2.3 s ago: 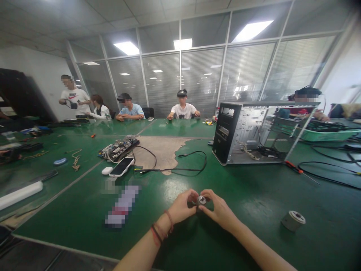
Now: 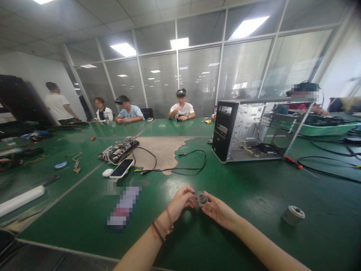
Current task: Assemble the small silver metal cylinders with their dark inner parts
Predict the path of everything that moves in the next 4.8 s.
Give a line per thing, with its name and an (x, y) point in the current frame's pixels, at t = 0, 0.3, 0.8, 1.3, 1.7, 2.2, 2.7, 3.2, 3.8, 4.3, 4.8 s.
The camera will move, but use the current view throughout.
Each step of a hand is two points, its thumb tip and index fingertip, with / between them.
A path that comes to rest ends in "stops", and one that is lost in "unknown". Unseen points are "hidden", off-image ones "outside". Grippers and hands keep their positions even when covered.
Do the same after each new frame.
left hand: (196, 195)/(194, 193) (196, 195)/(196, 193) (199, 197)/(197, 194) (200, 194)/(197, 196) (200, 196)/(195, 197) (199, 193)/(194, 196) (203, 199)/(194, 195) (204, 203)/(195, 192) (201, 201)/(201, 191) (201, 201)/(203, 192) (199, 203)/(202, 195)
right hand: (204, 193)/(200, 196) (205, 194)/(201, 196) (205, 192)/(201, 197) (205, 192)/(203, 190) (204, 193)/(201, 188) (203, 194)/(199, 193) (204, 195)/(199, 189) (204, 198)/(198, 189) (205, 201)/(201, 187) (206, 201)/(201, 190) (203, 195)/(199, 192)

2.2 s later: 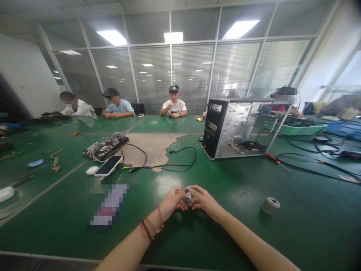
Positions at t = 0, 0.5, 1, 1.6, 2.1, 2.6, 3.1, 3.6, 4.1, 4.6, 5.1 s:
silver metal cylinder: (188, 196) (189, 195) (187, 192) (189, 193) (188, 193) (185, 192) (187, 195) (187, 195) (190, 191) (248, 176) (244, 182)
small dark inner part: hidden hidden hidden hidden hidden hidden (194, 187) (196, 196) stops
left hand: (187, 189)/(183, 193) (191, 195)/(183, 191) (192, 199)/(184, 189) (189, 198)/(190, 188) (189, 198)/(191, 189) (187, 200)/(190, 191) (172, 176)/(178, 180) (169, 176)/(174, 180) (171, 178)/(172, 183) (176, 180)/(175, 185) (174, 180)/(173, 184)
right hand: (191, 190)/(188, 189) (192, 191)/(188, 186) (192, 195)/(186, 186) (192, 197)/(189, 184) (193, 198)/(189, 187) (191, 192)/(187, 189) (196, 188)/(194, 189) (200, 193)/(195, 188) (189, 195)/(187, 185) (245, 176)/(249, 169) (207, 183)/(206, 179)

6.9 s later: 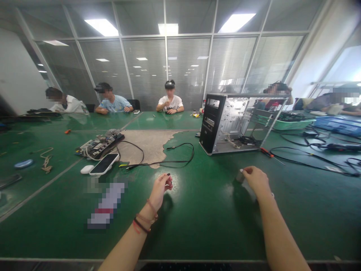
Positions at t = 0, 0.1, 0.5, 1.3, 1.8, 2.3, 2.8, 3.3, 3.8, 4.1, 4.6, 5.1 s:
silver metal cylinder: (266, 196) (266, 196) (266, 196) (242, 182) (189, 185) (192, 187) (192, 189) (191, 187) (192, 186) (194, 187) (189, 188) (187, 189)
left hand: (171, 176)/(170, 181) (171, 176)/(170, 180) (171, 176)/(170, 180) (173, 177)/(172, 183) (181, 173)/(180, 176) (190, 186)/(190, 179) (192, 189)/(192, 182) (189, 185)/(189, 183) (190, 189)/(191, 180) (189, 189)/(192, 181) (188, 186)/(188, 183) (189, 191)/(190, 183)
right hand: (243, 170)/(245, 172) (243, 170)/(246, 171) (266, 180)/(269, 177) (235, 184)/(244, 176) (187, 185)/(190, 177) (191, 182)/(192, 181) (192, 180)/(190, 185) (193, 180)/(189, 186) (194, 179)/(194, 183) (195, 179)/(195, 183) (194, 180)/(192, 183) (194, 185)/(189, 179)

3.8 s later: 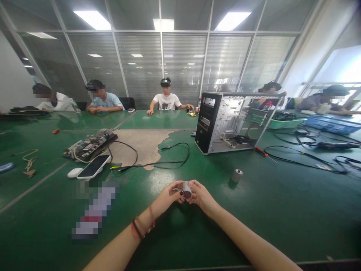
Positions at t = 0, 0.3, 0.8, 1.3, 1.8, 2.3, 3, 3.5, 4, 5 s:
silver metal cylinder: (187, 190) (188, 191) (183, 192) (182, 193) (181, 190) (179, 191) (179, 193) (177, 190) (179, 191) (180, 192)
small dark inner part: hidden hidden hidden hidden hidden hidden hidden (179, 186) (184, 181) hidden
left hand: (185, 194)/(186, 183) (184, 193)/(186, 185) (182, 191)/(183, 186) (183, 196)/(184, 187) (183, 197)/(182, 186) (180, 194)/(182, 188) (182, 198)/(185, 190) (182, 195)/(183, 188) (180, 197)/(182, 189) (173, 181)/(174, 183)
right hand: (189, 182)/(188, 186) (189, 182)/(190, 186) (188, 184)/(187, 187) (189, 189)/(183, 183) (188, 191)/(182, 182) (187, 193)/(182, 185) (185, 194)/(182, 192) (182, 187)/(180, 187) (186, 182)/(184, 182) (183, 195)/(181, 182)

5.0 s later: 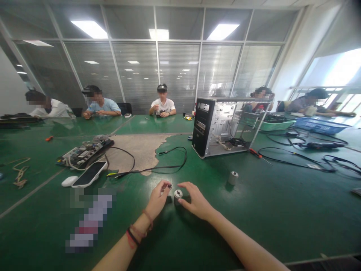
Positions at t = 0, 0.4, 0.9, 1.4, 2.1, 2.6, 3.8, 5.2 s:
silver metal cylinder: (233, 178) (233, 178) (233, 178) (233, 178) (233, 178) (233, 178) (233, 178) (190, 184)
silver metal cylinder: (178, 197) (180, 196) (240, 180) (245, 195) stops
small dark inner part: hidden hidden (188, 196) (188, 196) (189, 198) (228, 177) hidden hidden
right hand: (181, 200)/(179, 187) (179, 201)/(177, 190) (237, 185)/(239, 178) (242, 194)/(245, 187) (192, 201)/(189, 199) (228, 181)/(227, 180) (249, 190)/(248, 186) (194, 187)/(193, 175)

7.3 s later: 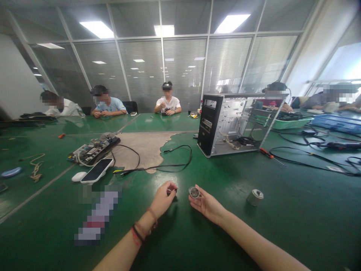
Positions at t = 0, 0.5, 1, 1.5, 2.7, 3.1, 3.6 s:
silver metal cylinder: (194, 193) (192, 195) (189, 195) (186, 196) (179, 197) (180, 190) (181, 190)
left hand: (175, 191)/(178, 190) (176, 192)/(178, 191) (180, 191)/(181, 191) (186, 205)/(185, 189) (187, 201)/(185, 192) (184, 195)/(180, 187) (182, 190)/(183, 184)
right hand: (195, 186)/(192, 191) (195, 189)/(192, 191) (194, 191)/(195, 186) (188, 204)/(185, 194) (193, 194)/(190, 185) (197, 188)/(194, 194) (201, 184)/(195, 197)

